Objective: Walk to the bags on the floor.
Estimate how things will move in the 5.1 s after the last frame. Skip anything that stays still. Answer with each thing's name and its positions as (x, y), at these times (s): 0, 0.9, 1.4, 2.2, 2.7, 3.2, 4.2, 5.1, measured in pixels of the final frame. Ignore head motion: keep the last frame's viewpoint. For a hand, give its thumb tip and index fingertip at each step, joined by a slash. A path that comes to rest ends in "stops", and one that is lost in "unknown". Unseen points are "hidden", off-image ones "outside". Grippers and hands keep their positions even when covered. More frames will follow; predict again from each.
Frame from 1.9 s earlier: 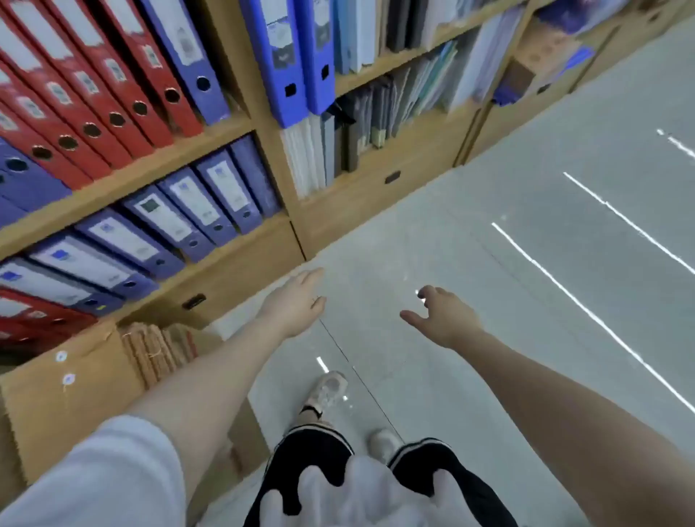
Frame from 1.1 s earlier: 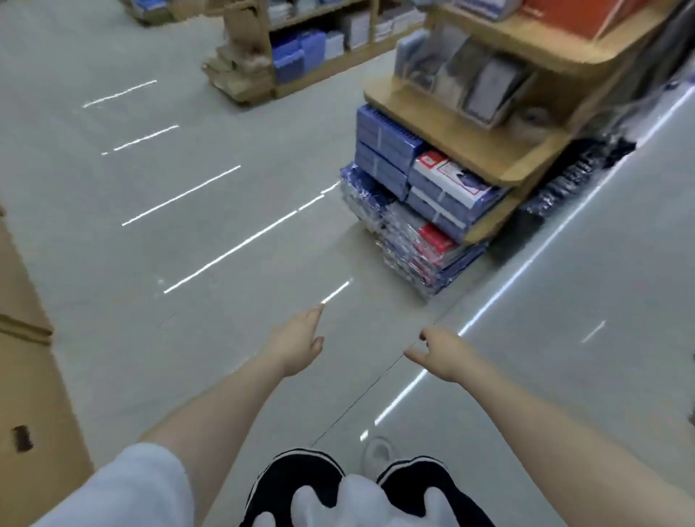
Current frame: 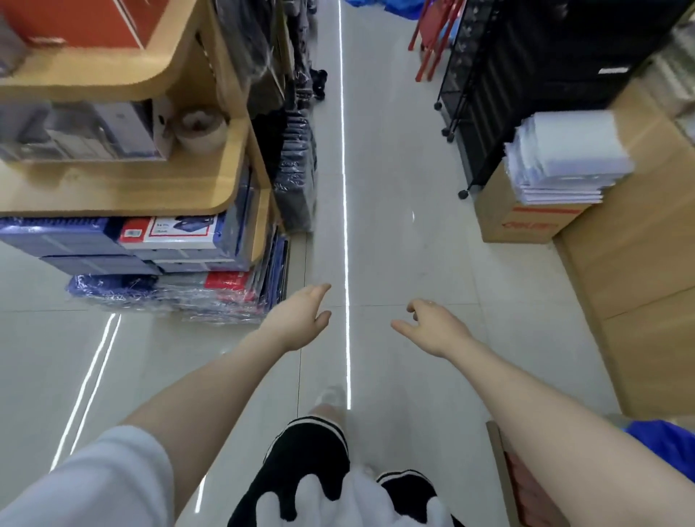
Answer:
left hand: (330, 308)/(329, 277) (375, 83)/(373, 73) (379, 20)/(373, 13) outside outside outside outside outside
right hand: (393, 317)/(408, 304) (414, 89)/(424, 95) (418, 27)/(425, 34) outside outside outside outside outside

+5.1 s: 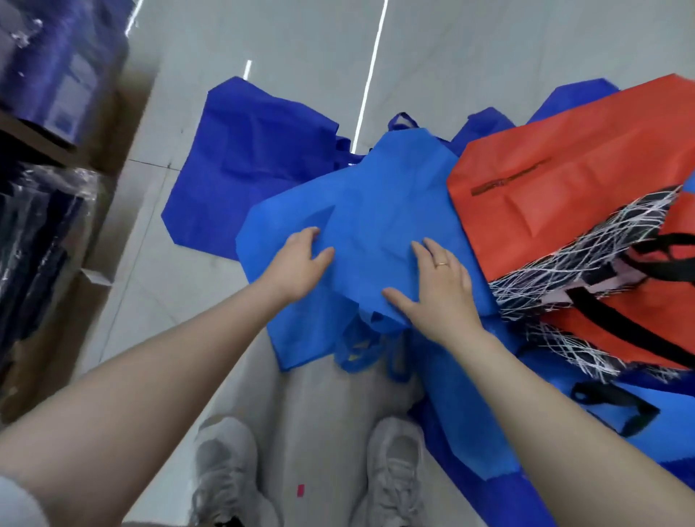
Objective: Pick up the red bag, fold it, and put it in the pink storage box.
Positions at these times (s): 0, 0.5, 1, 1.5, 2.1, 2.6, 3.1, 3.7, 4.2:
red tote bag with black handles: (570, 185) (570, 185) (570, 185) (479, 167) (455, 167) (426, 171) (351, 279) (331, 327) (334, 329)
light blue tote bag: (396, 226) (401, 241) (285, 163) (286, 161) (274, 169) (263, 157) stops
left hand: (331, 247)/(317, 228) (366, 247)/(355, 239) (225, 211)/(221, 204) (348, 235)/(358, 194) (315, 224)/(310, 194) (301, 160)/(341, 77) (245, 278)/(242, 262) (197, 323)/(264, 266) (247, 371)/(291, 292)
right hand: (386, 286)/(416, 237) (405, 285)/(401, 255) (295, 231)/(297, 208) (447, 241)/(493, 223) (419, 197)/(404, 193) (396, 262)/(378, 265) (380, 334)/(364, 317) (431, 292)/(418, 298) (375, 271)/(356, 291)

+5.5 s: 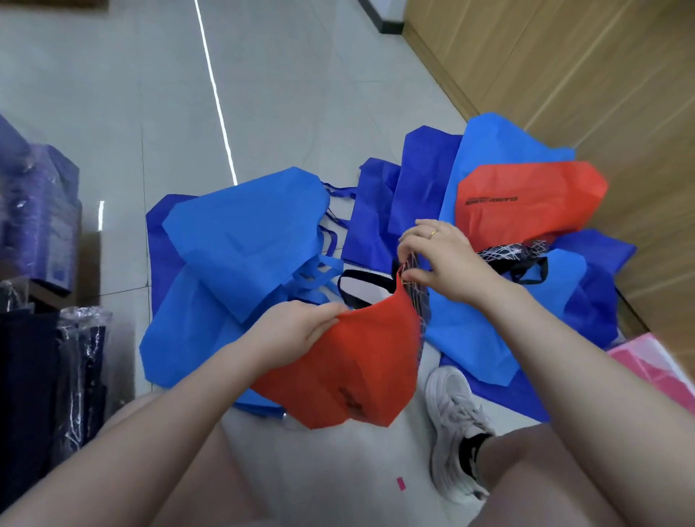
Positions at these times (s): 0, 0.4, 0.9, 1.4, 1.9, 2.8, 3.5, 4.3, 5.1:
red tote bag with black handles: (353, 359) (384, 337) (392, 334) (396, 398) (413, 435) (412, 429) (414, 436) (416, 434) (415, 421)
left hand: (339, 314)/(351, 307) (352, 302)/(352, 299) (385, 349)/(379, 349) (442, 396)/(427, 379) (375, 445)/(383, 423) (392, 472)/(387, 415) (388, 476)/(393, 417) (391, 481)/(395, 418) (373, 429)/(372, 429)
right hand: (402, 275)/(402, 261) (477, 246)/(485, 254) (493, 330)/(457, 300) (445, 403)/(439, 401) (445, 409)/(452, 413) (439, 443)/(440, 403) (452, 409)/(460, 412) (437, 467)/(431, 428) (458, 429)/(461, 432)

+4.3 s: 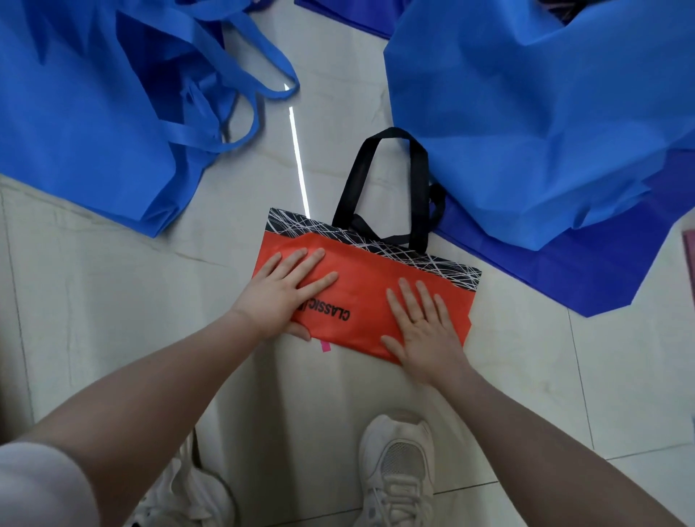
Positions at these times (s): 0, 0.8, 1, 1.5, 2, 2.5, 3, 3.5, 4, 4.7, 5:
red tote bag with black handles: (364, 293) (358, 276) (351, 272) (356, 266) (356, 265) (358, 272) (356, 265) (344, 262) (340, 280) (340, 288) (338, 308)
left hand: (311, 340)/(333, 267) (288, 274)/(289, 274) (284, 247)/(286, 244) (286, 233)/(264, 234) (383, 278)/(329, 231) (371, 299)/(353, 242) (372, 325)/(355, 247) (361, 300)/(338, 274) (350, 325)/(327, 296) (330, 337)/(311, 256) (332, 329)/(312, 251)
right hand: (382, 336)/(392, 290) (423, 298)/(428, 302) (424, 268)/(440, 263) (427, 248)/(444, 259) (426, 276)/(441, 266) (402, 316)/(424, 304) (413, 322)/(396, 319) (383, 298)/(407, 329) (338, 254)/(332, 233) (353, 232)/(353, 204) (361, 313)/(352, 273)

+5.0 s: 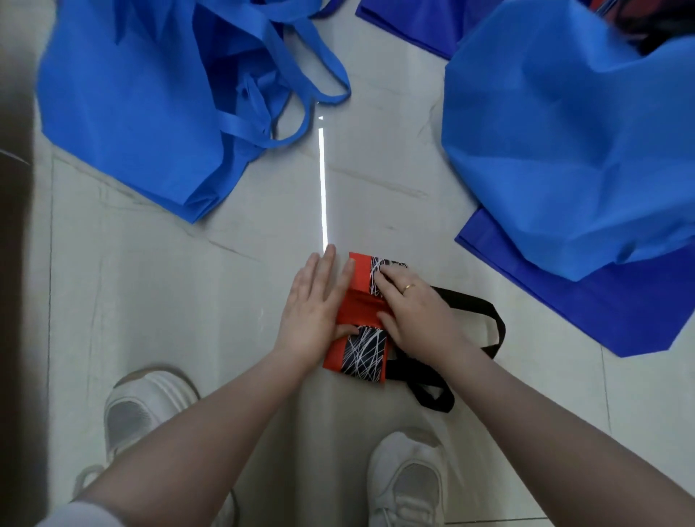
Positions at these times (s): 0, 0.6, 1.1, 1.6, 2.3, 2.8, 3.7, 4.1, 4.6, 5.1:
red tote bag with black handles: (364, 315) (366, 317) (376, 303) (373, 307) (335, 317) (271, 309) (296, 262) (320, 261) (322, 286) (292, 255)
left hand: (354, 336)/(347, 254) (349, 343)/(350, 299) (372, 281)/(373, 289) (369, 312)/(367, 264) (345, 330)/(347, 287) (290, 317)/(297, 259) (303, 265)/(308, 249) (322, 269)/(334, 247) (324, 297)/(339, 270) (312, 237)/(302, 216)
right hand: (386, 323)/(381, 281) (385, 391)/(372, 319) (396, 305)/(409, 322) (397, 303)/(421, 278) (360, 327)/(356, 305) (403, 266)/(379, 271) (410, 284)/(397, 293) (344, 295)/(348, 279) (399, 263)/(406, 290) (387, 325)/(348, 323)

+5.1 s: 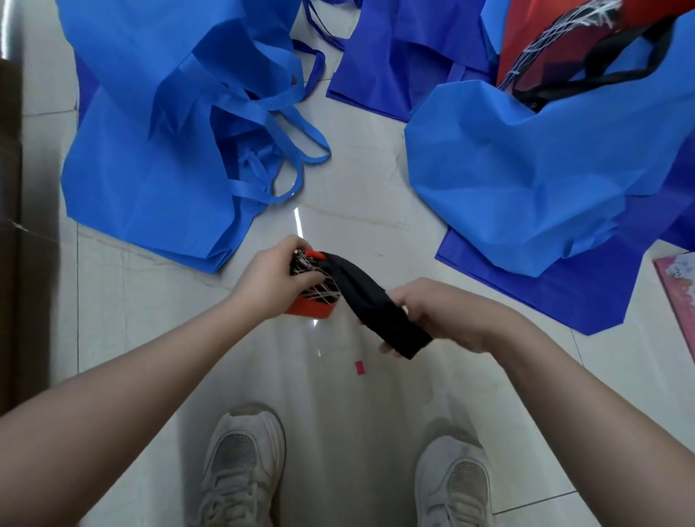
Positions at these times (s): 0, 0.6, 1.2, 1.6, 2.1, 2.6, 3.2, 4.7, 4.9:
red tote bag with black handles: (313, 283) (350, 284) (368, 278) (387, 201) (555, 230) outside outside outside outside
left hand: (323, 268)/(313, 253) (337, 257)/(347, 248) (355, 264)/(366, 225) (365, 196)/(367, 163) (527, 224)/(530, 213) outside outside outside outside
right hand: (399, 321)/(366, 329) (340, 303)/(362, 243) (380, 280)/(393, 254) (419, 180)/(403, 182) (602, 177)/(597, 209) outside outside outside outside

